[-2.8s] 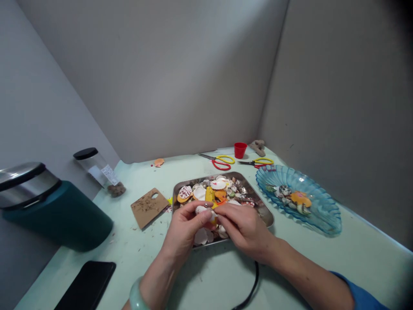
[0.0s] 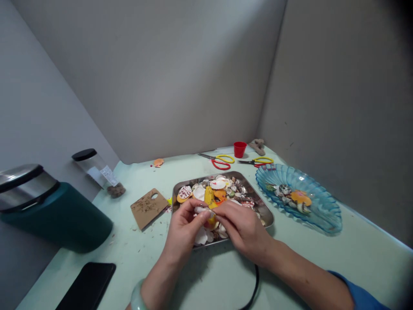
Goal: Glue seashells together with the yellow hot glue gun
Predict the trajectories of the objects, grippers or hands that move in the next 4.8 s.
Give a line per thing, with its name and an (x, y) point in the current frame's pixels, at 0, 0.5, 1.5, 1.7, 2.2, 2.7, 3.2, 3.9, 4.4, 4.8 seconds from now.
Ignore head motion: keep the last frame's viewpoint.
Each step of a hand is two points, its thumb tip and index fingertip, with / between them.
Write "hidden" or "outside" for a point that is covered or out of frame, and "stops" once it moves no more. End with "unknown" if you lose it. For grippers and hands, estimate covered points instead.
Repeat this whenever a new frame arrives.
white seashell with a thin stick: (203, 213) (205, 210) (213, 223) (213, 223) (206, 219) (210, 222) (206, 218) (206, 220) stops
left hand: (212, 210)/(205, 208) (210, 207)/(204, 199) (209, 208)/(220, 230) (213, 210)/(222, 227) (218, 211)/(214, 212) (211, 209)/(214, 222) (214, 209)/(211, 218) (215, 211)/(209, 219) (214, 211)/(208, 219) (206, 203)/(209, 217)
right hand: (218, 217)/(211, 221) (216, 219)/(213, 223) (220, 212)/(217, 212) (220, 213)/(216, 216) (222, 212)/(214, 214) (218, 216)/(210, 214) (218, 216)/(222, 227) (217, 218)/(222, 231) (217, 218)/(221, 231) (215, 220)/(218, 228)

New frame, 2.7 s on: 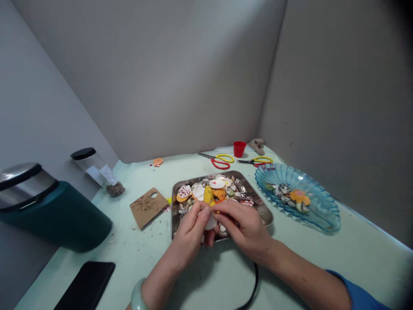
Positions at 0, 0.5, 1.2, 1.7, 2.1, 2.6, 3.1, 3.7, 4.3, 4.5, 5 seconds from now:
left hand: (211, 208)/(213, 221) (213, 208)/(210, 217) (214, 210)/(208, 218) (214, 210)/(207, 219) (206, 203)/(209, 216) (208, 205)/(206, 217) (207, 204)/(205, 218) (207, 204)/(211, 210) (207, 205)/(213, 210) (207, 203)/(213, 207) (209, 205)/(213, 204)
right hand: (218, 216)/(210, 213) (217, 215)/(221, 226) (217, 217)/(221, 230) (217, 217)/(220, 230) (215, 219)/(217, 227) (216, 218)/(219, 230) (216, 218)/(220, 230) (218, 212)/(218, 221) (218, 212)/(219, 221) (219, 211)/(220, 218) (220, 209)/(222, 217)

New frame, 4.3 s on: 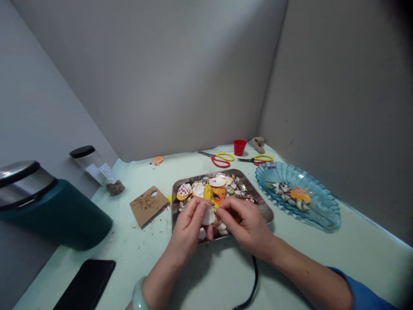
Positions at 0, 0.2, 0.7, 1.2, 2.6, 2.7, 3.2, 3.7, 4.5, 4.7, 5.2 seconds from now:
yellow hot glue gun: (210, 200) (210, 200) (210, 200) (210, 200) (210, 200) (210, 208) (222, 175) (238, 187) (225, 203) (224, 206) (224, 206)
white seashell with a thin stick: (208, 216) (208, 215) (210, 215) (209, 214) (199, 209) (197, 208) (194, 204) stops
left hand: (208, 203)/(213, 208) (207, 201)/(213, 205) (209, 203)/(213, 203) (207, 203)/(213, 202) (194, 196)/(195, 196) (191, 195)/(193, 195) (187, 193)/(189, 192) stops
right hand: (218, 210)/(220, 219) (219, 209)/(221, 216) (221, 207)/(222, 215) (220, 207)/(223, 215) (223, 203)/(224, 202) (221, 211)/(225, 204) (233, 188)/(236, 175) (239, 209)/(234, 221) (229, 221)/(221, 222) (228, 223)/(221, 225) (227, 223)/(218, 221)

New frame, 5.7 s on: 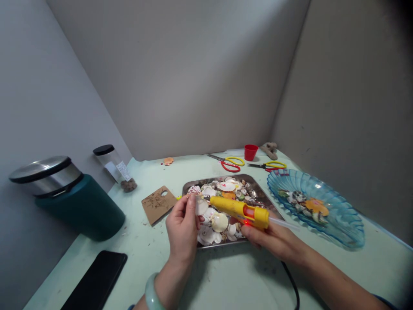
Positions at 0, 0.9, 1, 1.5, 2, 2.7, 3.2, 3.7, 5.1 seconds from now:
left hand: (196, 195)/(197, 194) (197, 195)/(200, 197) (198, 195)/(200, 197) (197, 195)/(198, 193) (200, 196)/(201, 195) (201, 195)/(203, 197) (207, 198)/(206, 195) (206, 198)/(200, 202) (201, 197)/(197, 198)
right hand: (240, 228)/(229, 225) (239, 228)/(228, 225) (240, 228)/(228, 226) (239, 228)/(229, 224) (236, 229)/(232, 232) (238, 230)/(235, 234) (235, 227)/(242, 234) (236, 229)/(238, 233) (237, 228)/(244, 233)

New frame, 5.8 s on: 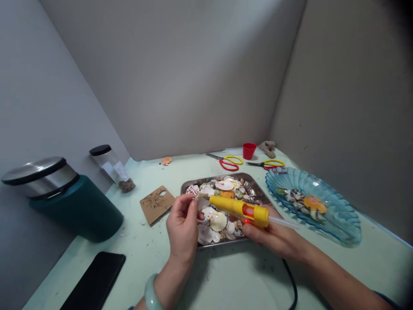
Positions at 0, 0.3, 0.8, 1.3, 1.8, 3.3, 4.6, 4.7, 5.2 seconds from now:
yellow hot glue gun: (239, 209) (242, 208) (241, 208) (243, 207) (242, 208) (245, 207) (230, 217) stops
white seashell with a thin stick: (202, 203) (201, 201) (203, 204) (202, 202) (204, 205) (206, 205) (211, 209) (211, 209) (215, 212)
left hand: (199, 197)/(196, 197) (197, 197)/(194, 197) (200, 197)/(197, 198) (198, 197)/(195, 197) (200, 198)/(197, 198) (202, 198)/(198, 198) (208, 200)/(203, 203) (209, 200)/(203, 203) (212, 203)/(206, 206)
right hand: (240, 226)/(241, 234) (242, 225)/(240, 231) (241, 226)/(241, 234) (244, 224)/(247, 230) (243, 227)/(234, 229) (245, 224)/(237, 225) (236, 229)/(233, 204) (235, 225)/(234, 203) (226, 205)/(227, 213)

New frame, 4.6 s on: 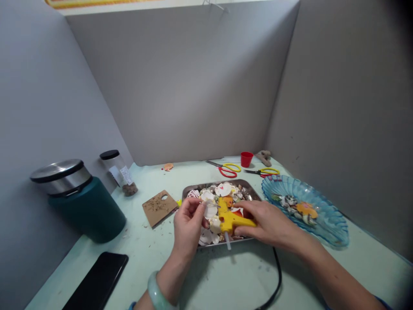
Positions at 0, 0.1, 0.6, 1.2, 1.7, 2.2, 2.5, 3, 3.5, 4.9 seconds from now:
white seashell with a thin stick: (210, 210) (211, 210) (215, 213) (218, 216) (218, 217) (219, 217) (216, 215) (214, 211) (217, 217) (217, 215)
left hand: (208, 201)/(203, 204) (209, 201)/(204, 205) (212, 204)/(206, 207) (218, 207)/(215, 208) (218, 208)/(215, 210) (217, 210)/(216, 211) (216, 205)/(212, 206) (216, 206)/(211, 202) (219, 208)/(215, 207) (216, 205)/(219, 211)
right hand: (234, 230)/(231, 207) (232, 225)/(232, 206) (225, 207)/(225, 215) (229, 209)/(231, 220) (228, 209)/(235, 221) (229, 211)/(236, 224) (229, 210)/(230, 219) (232, 207)/(230, 216) (226, 210)/(226, 212) (227, 210)/(224, 215)

